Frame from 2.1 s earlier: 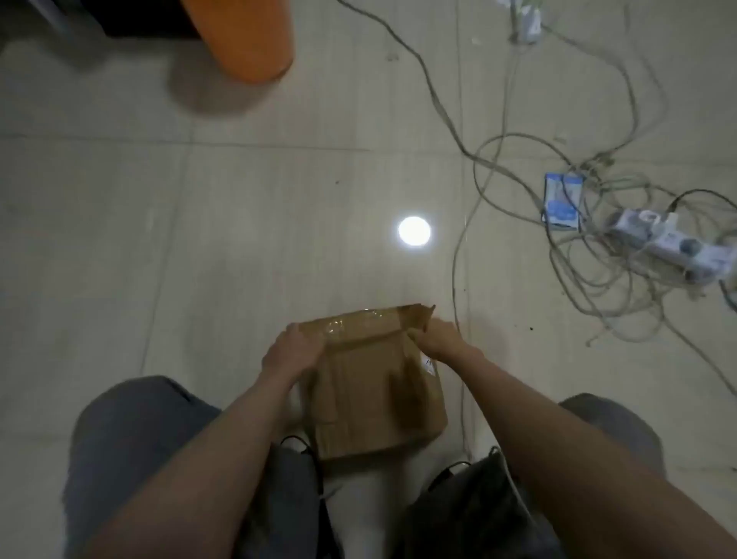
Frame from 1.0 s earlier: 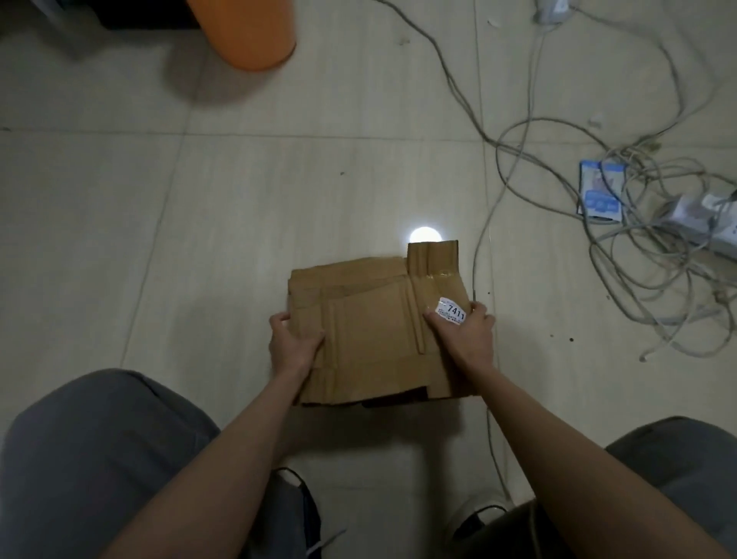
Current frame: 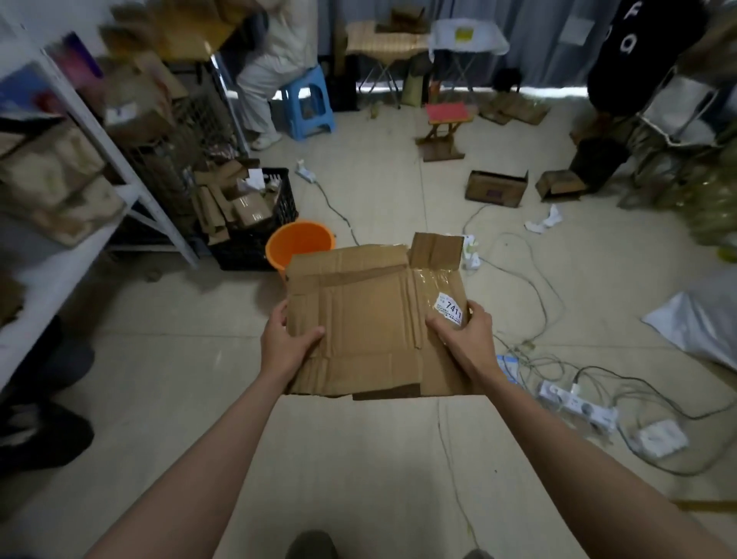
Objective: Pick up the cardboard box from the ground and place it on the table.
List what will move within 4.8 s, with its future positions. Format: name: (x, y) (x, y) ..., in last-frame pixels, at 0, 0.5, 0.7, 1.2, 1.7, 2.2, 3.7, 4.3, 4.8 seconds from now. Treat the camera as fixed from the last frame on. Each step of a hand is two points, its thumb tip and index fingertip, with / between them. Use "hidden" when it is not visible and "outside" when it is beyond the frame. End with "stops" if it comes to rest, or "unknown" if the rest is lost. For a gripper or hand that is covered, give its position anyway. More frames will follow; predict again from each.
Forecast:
brown cardboard box with white label: (378, 323) (378, 227) (368, 185) (360, 85) (383, 14) outside outside outside outside
left hand: (324, 326)/(292, 299) (297, 226)/(256, 178) (280, 188)/(231, 137) (264, 85)/(213, 35) (316, 10)/outside outside outside outside outside
right hand: (426, 313)/(455, 305) (445, 222)/(511, 207) (439, 178)/(515, 161) (440, 69)/(525, 57) outside outside outside outside outside

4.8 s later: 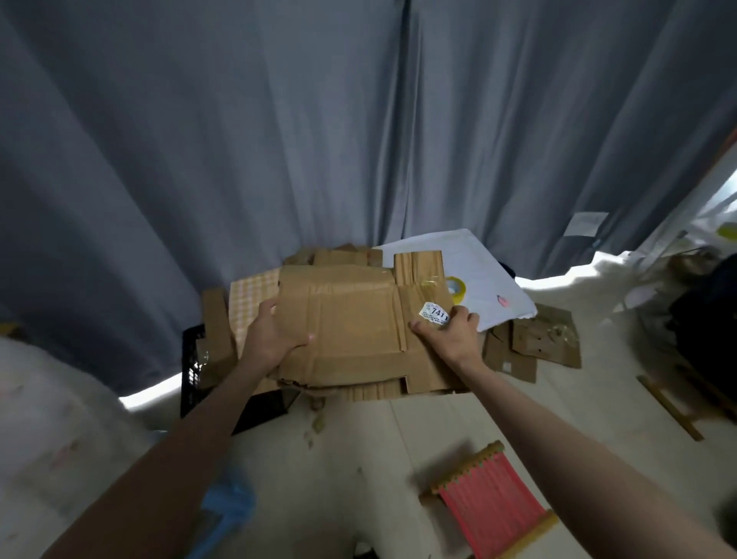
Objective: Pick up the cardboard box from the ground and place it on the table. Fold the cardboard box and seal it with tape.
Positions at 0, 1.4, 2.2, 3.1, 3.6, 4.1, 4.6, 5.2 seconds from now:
brown cardboard box with white label: (366, 326) (493, 221) (445, 241) (416, 269) (420, 292) (410, 316) (412, 308) (410, 299)
left hand: (317, 337)/(281, 301) (470, 218)/(445, 213) (422, 253)/(394, 241) (396, 279)/(375, 264) (396, 300)/(374, 284) (388, 326)/(367, 312) (388, 315)/(367, 300) (387, 309)/(369, 300)
right hand: (412, 320)/(451, 313) (520, 213)/(543, 217) (467, 236)/(479, 227) (435, 264)/(451, 253) (441, 287)/(457, 275) (429, 312)/(444, 298) (433, 302)/(444, 293) (437, 303)/(444, 287)

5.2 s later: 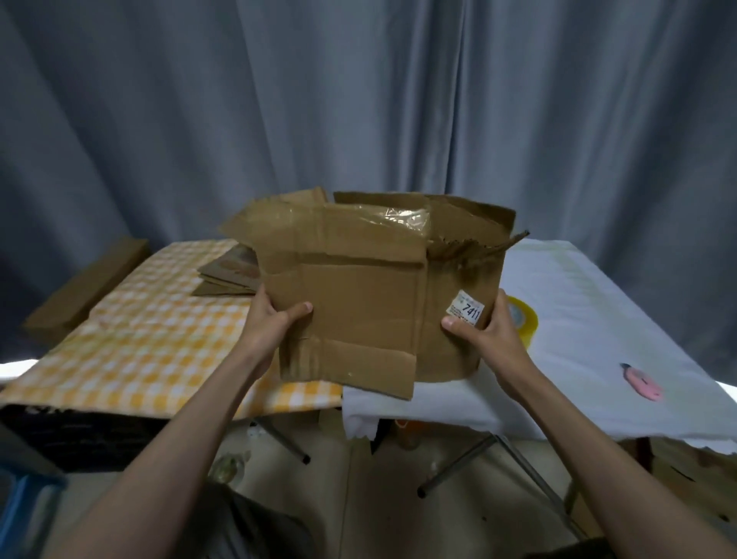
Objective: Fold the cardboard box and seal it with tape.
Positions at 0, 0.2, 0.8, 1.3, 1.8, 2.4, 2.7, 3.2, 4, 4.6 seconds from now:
brown cardboard box with white label: (378, 294) (373, 299) (381, 294) (410, 295) (403, 301) (407, 304) (412, 304) (426, 302) (415, 310) (407, 310)
left hand: (314, 301)/(290, 275) (327, 300)/(292, 269) (357, 299)/(308, 265) (365, 305)/(337, 275) (352, 208)/(342, 195) (382, 308)/(359, 314) (427, 255)/(416, 199) (442, 288)/(422, 183) (442, 304)/(405, 214) (429, 318)/(399, 222)
right hand: (441, 319)/(471, 288) (430, 327)/(459, 283) (426, 312)/(453, 276) (458, 312)/(466, 285) (443, 323)/(482, 267) (453, 320)/(485, 271) (450, 324)/(484, 273) (537, 248)/(520, 221) (454, 268)/(490, 223) (451, 287)/(460, 246)

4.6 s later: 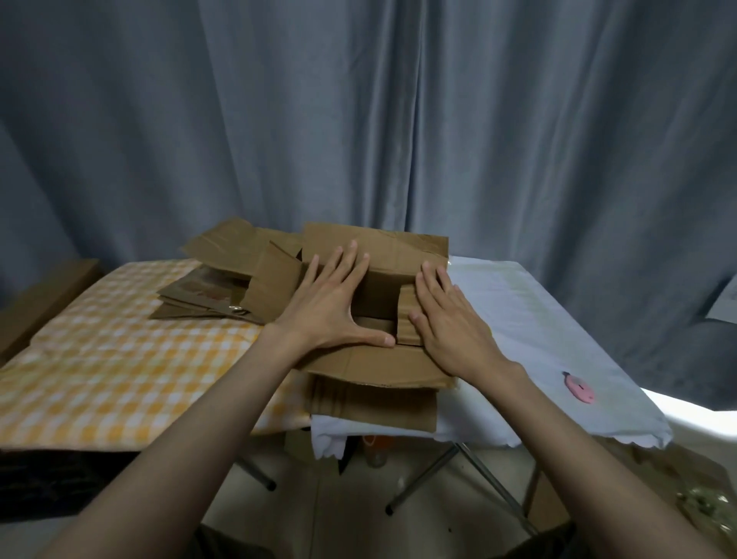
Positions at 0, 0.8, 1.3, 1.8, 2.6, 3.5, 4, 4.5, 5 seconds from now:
brown cardboard box with white label: (374, 328) (372, 328) (371, 324) (371, 325) (368, 322) (348, 311) (350, 314) (350, 320) (366, 325)
left hand: (394, 336)/(365, 246) (341, 302)/(340, 285) (304, 336)/(311, 293) (306, 303)/(307, 305) (327, 295)/(294, 288) (338, 249)/(290, 227) (337, 267)/(297, 246) (339, 264)/(298, 263) (386, 281)/(354, 275)
right hand: (414, 306)/(421, 268) (416, 305)/(421, 268) (416, 299)/(417, 264) (423, 283)/(409, 278) (416, 289)/(447, 261) (372, 308)/(387, 267) (394, 287)/(402, 249) (378, 309)/(368, 288) (380, 303)/(378, 277)

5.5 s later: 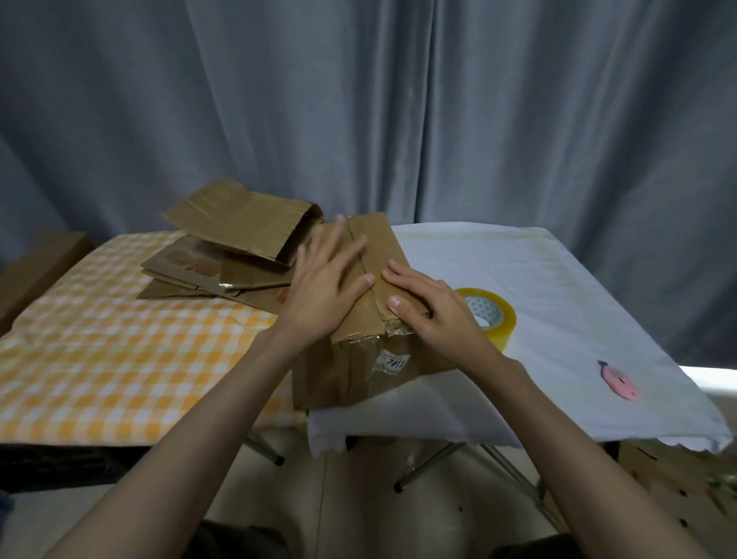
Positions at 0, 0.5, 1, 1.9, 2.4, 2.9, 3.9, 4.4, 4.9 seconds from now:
brown cardboard box with white label: (363, 313) (368, 311) (386, 314) (382, 319) stops
yellow packing tape roll: (484, 317) (474, 320) (480, 255) (403, 198) (399, 198) (408, 192) (405, 210) (389, 159) (377, 208)
left hand: (373, 273)/(363, 234) (368, 274)/(374, 250) (391, 269)/(390, 242) (391, 195)/(414, 173) (399, 193)/(407, 186) (376, 167)/(376, 169) (352, 205)/(346, 183) (353, 158)/(341, 144) (342, 188)/(331, 173)
right hand: (392, 296)/(384, 270) (497, 348)/(473, 326) (472, 298)/(480, 272) (410, 266)/(415, 232) (411, 266)/(410, 230) (412, 258)/(420, 217) (410, 247)/(418, 222) (383, 158)/(406, 178) (384, 174)/(387, 201)

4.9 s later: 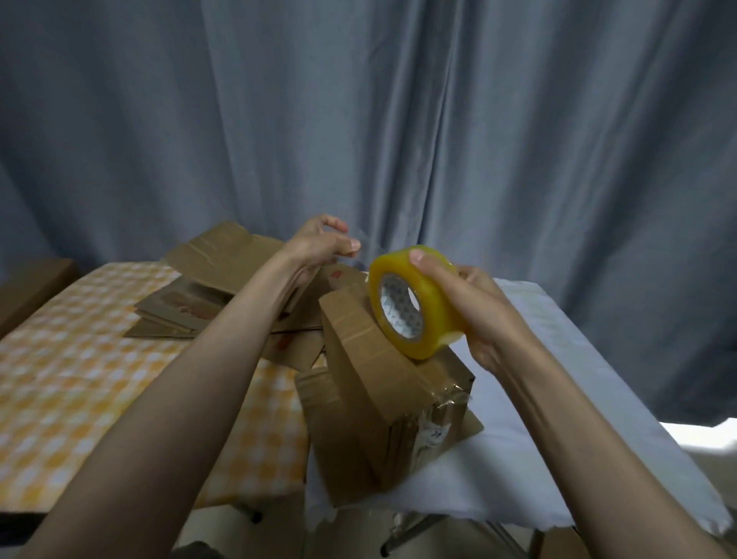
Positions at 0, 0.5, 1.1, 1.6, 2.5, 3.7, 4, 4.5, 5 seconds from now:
brown cardboard box with white label: (389, 386) (386, 383) (436, 383) stops
yellow packing tape roll: (416, 302) (425, 300) (451, 286) stops
left hand: (355, 247)/(345, 232) (362, 271)/(355, 257) (363, 295)/(352, 281) (370, 296)/(362, 283) (375, 293)/(362, 280) (371, 295)/(366, 283) (369, 301)/(371, 291) (375, 308)/(372, 302) (381, 316)/(374, 311)
right hand: (410, 252)/(409, 275) (423, 336)/(449, 320) (456, 302)/(479, 283) (462, 296)/(484, 276) (475, 312)/(488, 282) (476, 300)/(489, 277) (472, 305)/(483, 281) stops

